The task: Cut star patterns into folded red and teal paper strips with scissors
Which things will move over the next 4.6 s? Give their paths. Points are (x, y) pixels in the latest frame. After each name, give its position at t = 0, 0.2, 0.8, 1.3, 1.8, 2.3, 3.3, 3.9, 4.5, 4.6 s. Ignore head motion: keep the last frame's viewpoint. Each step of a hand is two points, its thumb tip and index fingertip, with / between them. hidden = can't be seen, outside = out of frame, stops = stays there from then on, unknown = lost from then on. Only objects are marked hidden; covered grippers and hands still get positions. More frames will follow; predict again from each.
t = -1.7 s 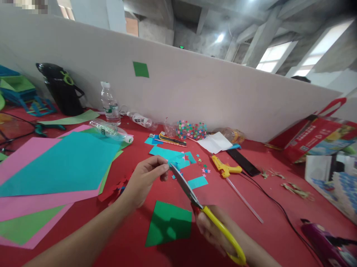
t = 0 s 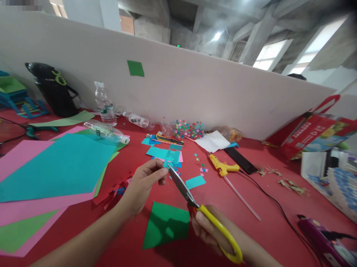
teal paper strip with star cutouts: (173, 156) (173, 155) (173, 155) (174, 156) (179, 169) (178, 172) (175, 176) (176, 174) (175, 177) (175, 177)
right hand: (195, 211)/(197, 234) (193, 210)/(195, 234) (190, 209)/(195, 233) (185, 214)/(200, 233) (184, 213)/(198, 229) (189, 213)/(196, 230) (196, 212)/(202, 229) (195, 214)/(203, 228) stops

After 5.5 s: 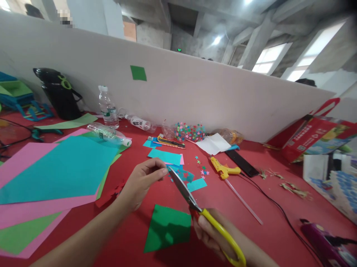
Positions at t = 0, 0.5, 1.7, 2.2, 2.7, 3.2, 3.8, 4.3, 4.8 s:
yellow-handled scissors: (201, 211) (195, 211) (192, 207) (204, 185) (203, 187) (205, 184) (211, 182) (207, 185) (213, 182)
teal paper strip with star cutouts: (182, 174) (182, 168) (179, 167) (188, 192) (189, 196) (189, 194) (192, 188) (187, 190) (165, 182)
left hand: (168, 169)/(165, 173) (169, 168)/(167, 172) (170, 167)/(164, 168) (184, 189)/(179, 193) (186, 192)/(183, 195) (186, 187)/(180, 191) (175, 178)/(175, 179) (184, 190)/(183, 188) unknown
right hand: (196, 216)/(198, 238) (188, 213)/(189, 240) (184, 210)/(192, 232) (192, 197)/(198, 200) (194, 194)/(196, 201) (197, 196)/(202, 202) (202, 194)/(206, 199) (199, 193)/(205, 202) (203, 188)/(208, 196)

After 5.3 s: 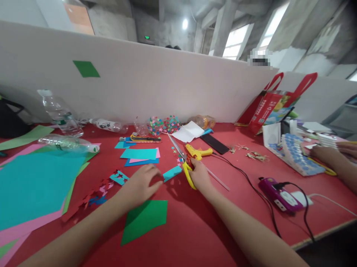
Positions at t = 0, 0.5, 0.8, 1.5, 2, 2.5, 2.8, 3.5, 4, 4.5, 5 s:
yellow-handled scissors: (184, 162) (185, 161) (185, 161) (177, 179) (181, 172) (180, 176) (179, 179) (174, 195) stops
plain teal paper strip: (172, 174) (178, 170) (171, 176) (157, 179) (160, 185) (155, 188) (134, 173) (122, 176) stops
left hand: (160, 180)/(161, 177) (169, 176)/(170, 181) (171, 174)/(169, 179) (161, 185)/(161, 169) (163, 191)/(166, 181) (167, 188)/(169, 200) (148, 171)/(152, 182) (137, 171)/(142, 181) (138, 173)/(142, 182) (137, 173)/(139, 180) (137, 173)/(138, 181)
right hand: (187, 170)/(187, 168) (186, 168)/(188, 167) (180, 165)/(184, 169) (173, 182)/(175, 180) (171, 179)/(174, 181) (167, 184)/(172, 186) (167, 189)/(176, 191) (164, 202)/(175, 210) (162, 202)/(176, 213) stops

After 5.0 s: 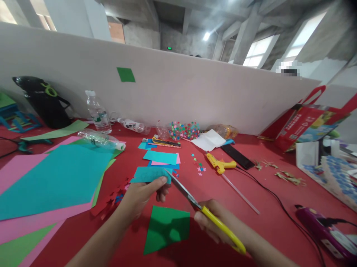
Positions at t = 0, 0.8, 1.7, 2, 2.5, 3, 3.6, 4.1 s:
yellow-handled scissors: (201, 208) (202, 207) (195, 210) (194, 208) (197, 205) (196, 206) (192, 203) (193, 201)
plain teal paper strip: (152, 175) (152, 176) (156, 180) (155, 180) (152, 169) (153, 156) (155, 154) (156, 153)
left hand: (167, 176)/(167, 185) (162, 174)/(166, 188) (166, 175)/(169, 192) (166, 176)/(170, 192) (162, 169)/(165, 176) (164, 168)/(164, 172) stops
right hand: (192, 212)/(204, 227) (191, 212)/(201, 234) (188, 210)/(188, 240) (189, 209)/(190, 241) (189, 207)/(197, 230) (187, 209)/(196, 226) (182, 211)/(199, 224) (184, 213)/(202, 221)

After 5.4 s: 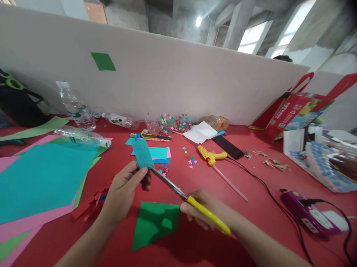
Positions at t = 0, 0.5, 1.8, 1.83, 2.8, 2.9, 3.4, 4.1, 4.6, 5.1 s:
plain teal paper strip: (143, 154) (143, 155) (141, 155) (141, 155) (142, 157) (142, 157) (134, 159) (138, 160) (140, 157) (147, 152)
right hand: (178, 205)/(191, 221) (177, 205)/(192, 219) (174, 207)/(190, 221) (175, 206)/(190, 221) (177, 205)/(192, 222) (176, 206)/(191, 222) (173, 205)/(182, 230) (173, 204)/(180, 228) (174, 203)/(186, 222) (172, 205)/(184, 223)

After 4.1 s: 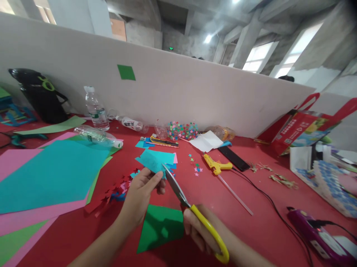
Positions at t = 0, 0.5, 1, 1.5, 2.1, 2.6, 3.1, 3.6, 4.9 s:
plain teal paper strip: (152, 162) (155, 159) (161, 155) (165, 158) (166, 158) (166, 160) (166, 160) (167, 160) (168, 165)
right hand: (182, 207)/(187, 233) (182, 207)/(192, 228) (181, 208)/(191, 228) (184, 214)/(194, 229) (185, 212)/(195, 227) (187, 212)/(197, 229) (189, 211)/(198, 230) (186, 211)/(197, 227) (186, 209)/(196, 227)

